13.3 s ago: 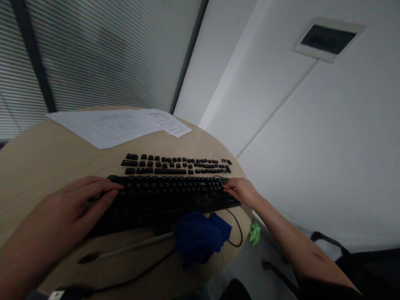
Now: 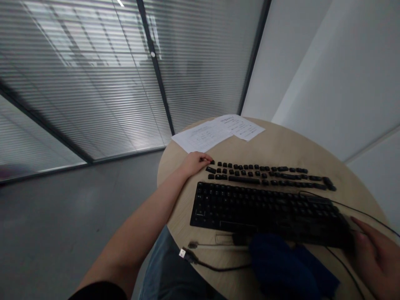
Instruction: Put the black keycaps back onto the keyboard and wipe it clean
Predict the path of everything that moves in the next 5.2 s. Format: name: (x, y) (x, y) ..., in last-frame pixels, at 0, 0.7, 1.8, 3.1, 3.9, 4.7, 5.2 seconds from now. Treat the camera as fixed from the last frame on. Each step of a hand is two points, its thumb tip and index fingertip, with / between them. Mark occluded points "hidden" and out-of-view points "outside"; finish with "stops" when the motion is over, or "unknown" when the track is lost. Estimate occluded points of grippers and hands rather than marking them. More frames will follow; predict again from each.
wide black keycap: (211, 162) (197, 200) (201, 199) (201, 198) (199, 197) (198, 194) (198, 194)
left hand: (209, 162)/(212, 161) (194, 202)/(197, 203) (196, 202)/(201, 202) (197, 207)/(203, 204) (196, 209)/(201, 205) (203, 179)/(205, 172) (219, 159)/(218, 154)

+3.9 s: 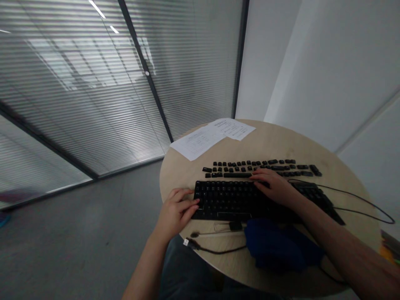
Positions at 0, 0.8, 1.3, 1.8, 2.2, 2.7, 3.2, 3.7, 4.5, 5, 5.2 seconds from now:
small black keycap: (215, 163) (215, 163) (213, 163) (213, 160) (205, 195) (209, 198) stops
left hand: (195, 205)/(200, 202) (199, 178)/(201, 172) (215, 161)/(213, 156) (212, 160)/(212, 160) (202, 198)/(205, 199) (206, 201)/(210, 201) stops

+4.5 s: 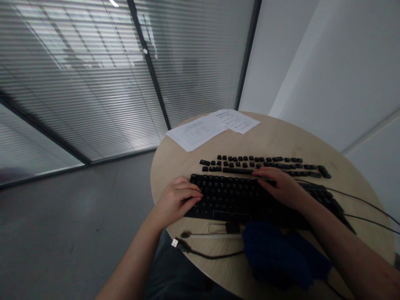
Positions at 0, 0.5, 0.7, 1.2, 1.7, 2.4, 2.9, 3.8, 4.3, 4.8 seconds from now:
small black keycap: (219, 157) (219, 157) (219, 157) (219, 157) (219, 157) (215, 160) (207, 192) (206, 199) stops
left hand: (200, 198)/(204, 198) (200, 199)/(204, 199) (202, 199)/(203, 200) (202, 199)/(201, 201) (202, 199)/(201, 201) (200, 200)/(202, 201) (200, 200)/(200, 204) (195, 196)/(199, 192) (195, 197)/(200, 192) (193, 191)/(199, 188)
right hand: (260, 180)/(252, 176) (260, 180)/(252, 176) (260, 179)/(252, 176) (259, 179)/(251, 177) (234, 160)/(229, 160) (216, 161)/(214, 161) (211, 193)/(209, 194) (208, 201)/(206, 202) stops

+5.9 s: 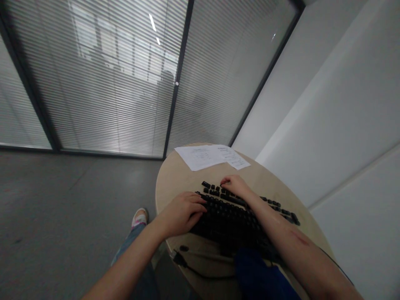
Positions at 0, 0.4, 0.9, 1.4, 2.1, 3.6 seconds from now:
small black keycap: (222, 184) (220, 206) (214, 219) (213, 218) hidden hidden
small black keycap: (229, 187) (229, 187) (229, 187) (229, 187) (229, 187) (221, 218)
left hand: (202, 213)/(208, 214) (203, 214)/(208, 211) (201, 211)/(206, 208) (200, 210)/(205, 208) (201, 214)/(211, 209) (203, 214)/(209, 205)
right hand: (223, 185)/(221, 184) (222, 207)/(220, 206) (216, 219)/(214, 221) (215, 220)/(214, 221) (236, 199)/(231, 197) (224, 221)/(221, 217)

